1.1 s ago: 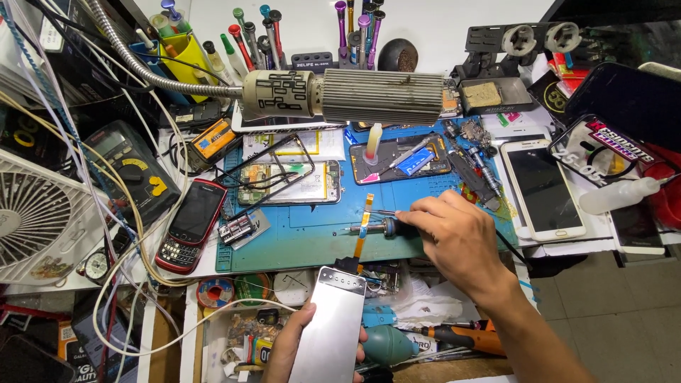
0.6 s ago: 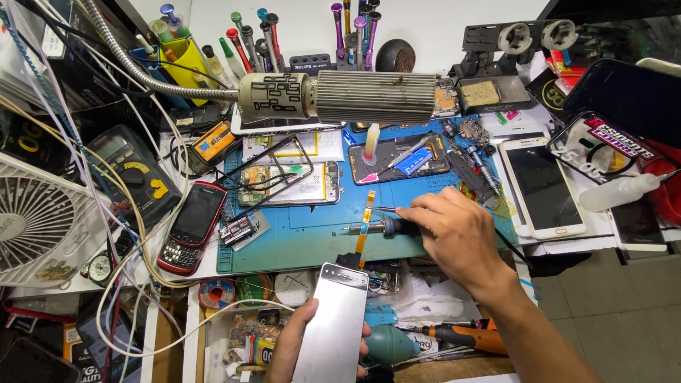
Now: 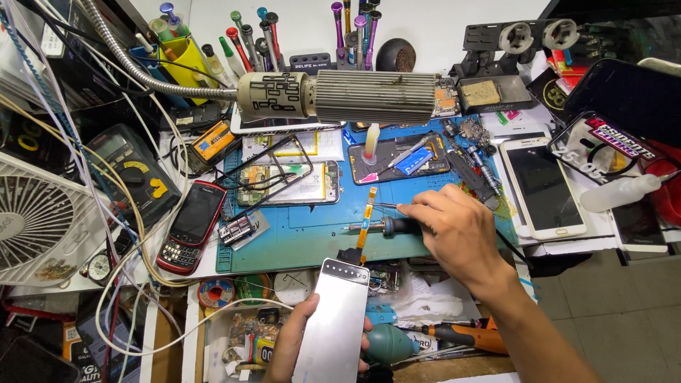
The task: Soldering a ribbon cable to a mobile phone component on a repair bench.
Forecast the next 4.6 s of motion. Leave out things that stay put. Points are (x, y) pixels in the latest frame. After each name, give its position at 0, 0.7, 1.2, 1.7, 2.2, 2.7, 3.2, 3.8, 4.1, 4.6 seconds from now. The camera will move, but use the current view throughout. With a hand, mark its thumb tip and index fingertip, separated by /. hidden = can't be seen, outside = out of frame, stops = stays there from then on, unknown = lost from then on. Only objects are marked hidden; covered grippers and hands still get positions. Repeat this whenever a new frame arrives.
silver-backed phone screen with orange ribbon cable: (335, 318) (330, 323) (327, 323) (326, 322) (327, 325) (329, 322) (331, 316) (328, 315) (315, 297) (320, 279)
metal tweezers: (401, 207) (395, 213) (393, 214) (392, 214) (397, 215) (398, 212) (402, 210) (411, 213) (428, 199) (416, 212)
left hand: (315, 290)/(360, 292) (310, 295)/(356, 304) (306, 296)/(355, 305) (304, 296)/(350, 302) (308, 299)/(352, 305) (309, 296)/(352, 301) (317, 302)/(337, 284) (312, 294)/(334, 275) (309, 265)/(328, 252) (324, 274)/(326, 244)
right hand: (420, 209)/(402, 208) (413, 213)/(397, 210) (411, 215)/(395, 212) (410, 216)/(395, 212) (420, 220)/(398, 215) (424, 214)/(400, 213) (413, 219)/(402, 208) (422, 221)/(415, 208) (443, 211)/(436, 198) (433, 223)/(417, 204)

